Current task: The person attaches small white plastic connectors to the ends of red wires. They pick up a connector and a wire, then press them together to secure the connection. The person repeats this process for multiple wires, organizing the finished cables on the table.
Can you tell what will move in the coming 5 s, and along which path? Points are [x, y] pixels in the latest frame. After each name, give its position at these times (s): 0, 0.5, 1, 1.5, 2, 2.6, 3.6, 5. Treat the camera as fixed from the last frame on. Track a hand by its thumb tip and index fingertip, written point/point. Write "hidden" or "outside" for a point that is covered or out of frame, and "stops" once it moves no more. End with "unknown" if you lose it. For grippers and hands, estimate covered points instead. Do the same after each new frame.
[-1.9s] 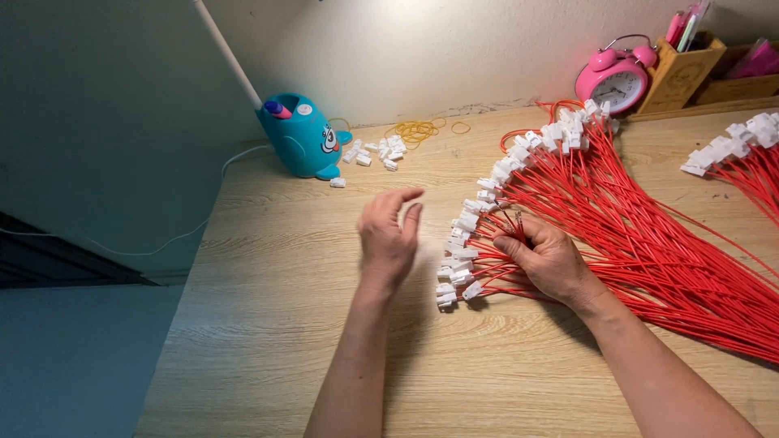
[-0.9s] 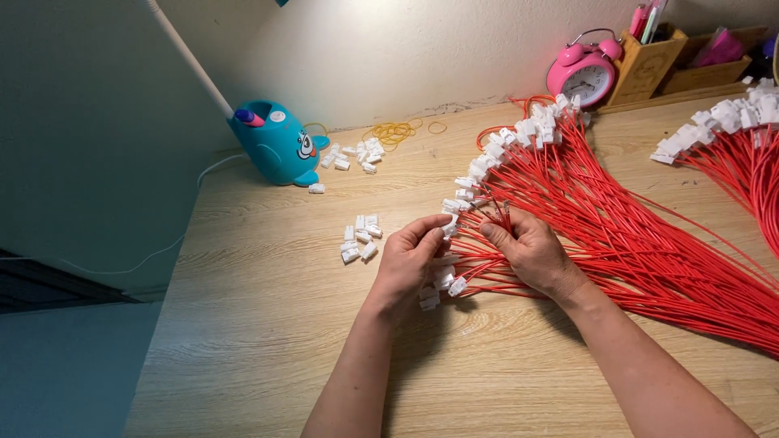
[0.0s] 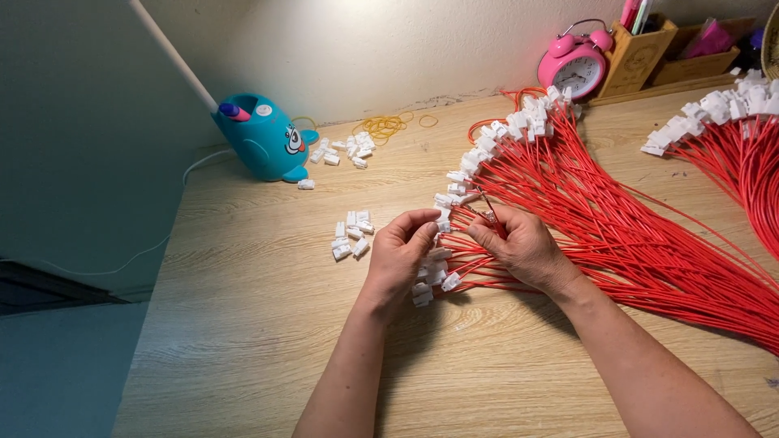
left hand: [435, 224]/[438, 211] [438, 222]/[441, 210] [448, 226]/[449, 213] [448, 224]/[448, 213] [454, 228]/[451, 215] [453, 227]/[449, 217] [451, 231]/[452, 222] [449, 234]/[448, 232]

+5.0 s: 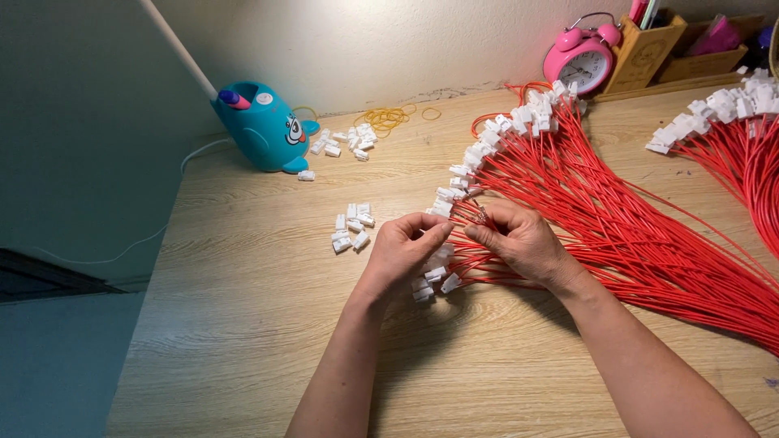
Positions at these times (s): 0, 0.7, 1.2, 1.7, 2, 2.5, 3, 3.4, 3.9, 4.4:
small white plastic connector: [360, 241] [360, 241] [357, 237] [372, 228] [418, 214] [431, 213] [435, 219] [442, 220] [447, 223] [453, 225]
left hand: [449, 229]/[448, 226] [444, 220]/[447, 217] [354, 247]/[346, 229] [376, 236]/[369, 229] [419, 221]/[417, 209] [423, 210]/[434, 208] [427, 213]/[438, 215] [434, 215]/[440, 213] [440, 218]/[439, 209] [446, 219]/[446, 213]
right hand: [453, 222]/[464, 230] [465, 231]/[466, 224] [470, 221]/[472, 220] [470, 220]/[470, 218] [470, 220]/[470, 218] [472, 221]/[474, 218] [474, 225]/[475, 221] [473, 226]/[473, 221] [472, 227]/[472, 223] [465, 226]/[466, 224]

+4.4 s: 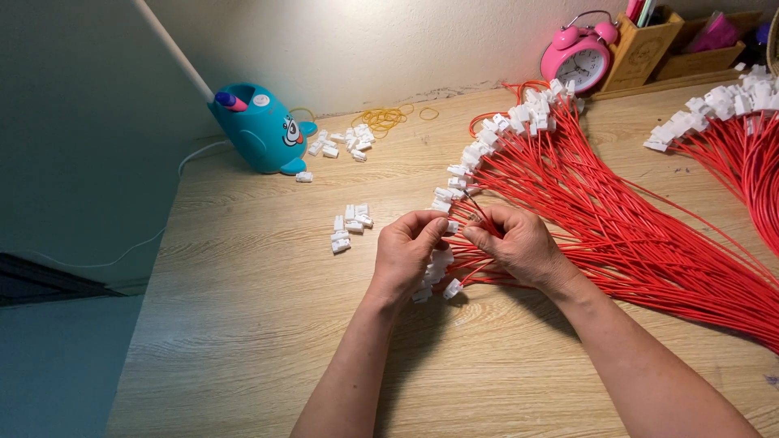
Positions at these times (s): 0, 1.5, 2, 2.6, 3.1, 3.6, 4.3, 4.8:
small white plastic connector: [364, 220] [364, 220] [364, 220] [368, 219] [392, 217] [421, 215] [430, 220] [419, 212]
left hand: [445, 220]/[445, 214] [437, 215]/[445, 212] [448, 221]/[453, 223] [368, 228]/[362, 208] [373, 222]/[369, 218] [429, 219]/[420, 200] [433, 223]/[434, 207] [430, 211]/[430, 194]

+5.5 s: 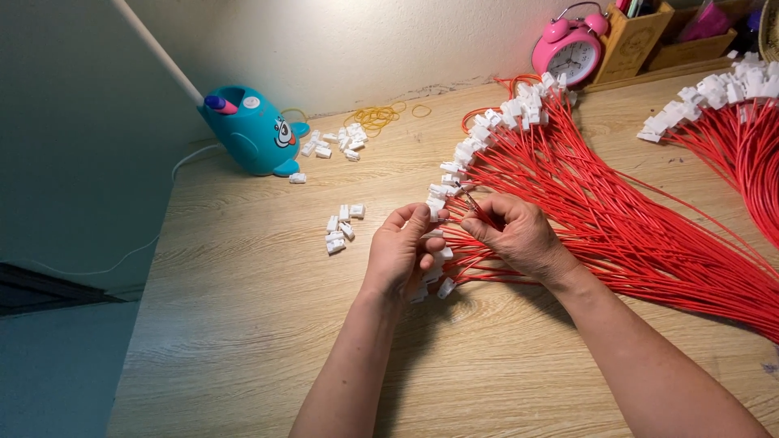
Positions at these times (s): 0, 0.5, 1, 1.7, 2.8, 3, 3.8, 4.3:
left hand: [424, 205]/[424, 209] [428, 207]/[425, 211] [427, 209]/[427, 214] [429, 214]/[430, 214] [444, 215]/[443, 213] [445, 214]/[442, 211] [447, 216]/[449, 214] [433, 212]/[442, 216]

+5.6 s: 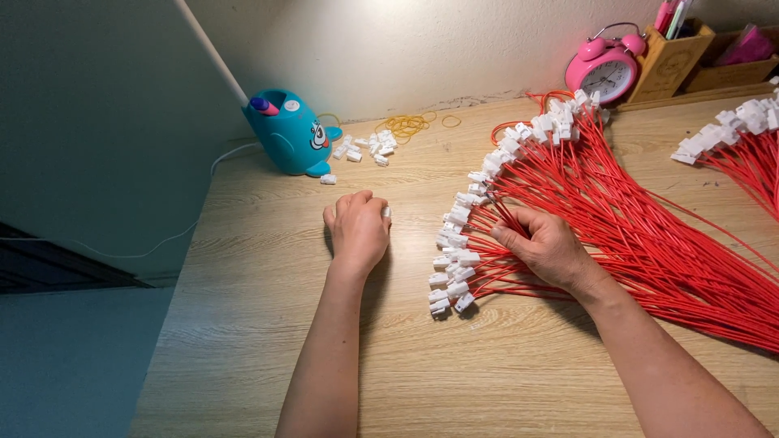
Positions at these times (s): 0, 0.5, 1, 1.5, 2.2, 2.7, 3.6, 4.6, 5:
bunch of red wires with bare terminals: [511, 221] [508, 220] [510, 221] [510, 222] [508, 219] [501, 229] [486, 228] [515, 206] [501, 225]
small white plastic connector: [386, 212] [374, 212] [393, 279] [381, 280] [387, 283] [432, 178] [508, 100] [491, 114] [491, 114]
left hand: [387, 222]/[386, 207] [382, 222]/[374, 205] [407, 290]/[393, 269] [387, 282]/[382, 269] [393, 287]/[388, 268] [422, 186]/[421, 170] [491, 106]/[493, 106] [386, 249]/[355, 197] [384, 243]/[372, 217]
right hand: [489, 227]/[487, 227] [491, 227]/[493, 231] [492, 228]/[493, 231] [490, 227]/[492, 232] [488, 225]/[489, 226] [485, 233]/[484, 232] [486, 242]/[503, 244] [507, 216]/[505, 216] [493, 235]/[492, 235]

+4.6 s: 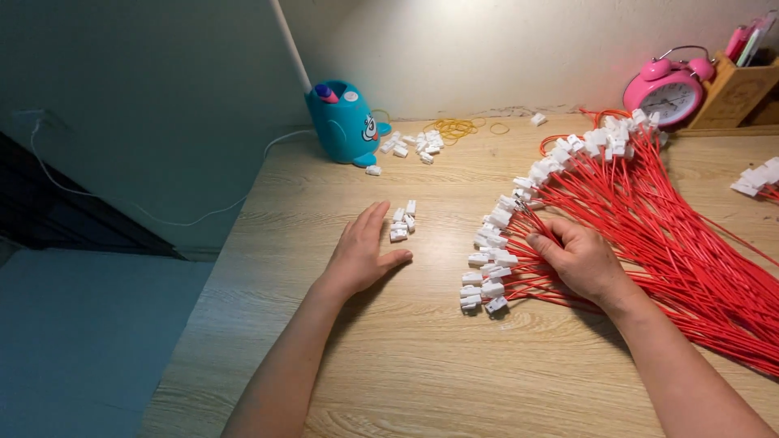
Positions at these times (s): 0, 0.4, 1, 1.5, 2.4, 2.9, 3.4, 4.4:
bunch of red wires with bare terminals: [542, 229] [527, 246] [526, 246] [545, 233] [544, 234] [543, 236] [548, 236] [553, 243]
small white plastic connector: [410, 208] [399, 228] [409, 227] [489, 226] [489, 237] [488, 230] [484, 234] [491, 243]
left hand: [412, 254]/[387, 203] [408, 251]/[400, 225] [413, 231]/[406, 224] [492, 235]/[489, 211] [489, 247]/[493, 230] [485, 225]/[485, 214] [482, 233]/[488, 219] [485, 243]/[494, 236]
right hand: [533, 237]/[531, 238] [518, 254]/[516, 254] [517, 252]/[516, 253] [514, 235]/[513, 248] [517, 233]/[527, 256] [514, 236]/[525, 260] [518, 233]/[530, 259] [527, 254]/[528, 254]

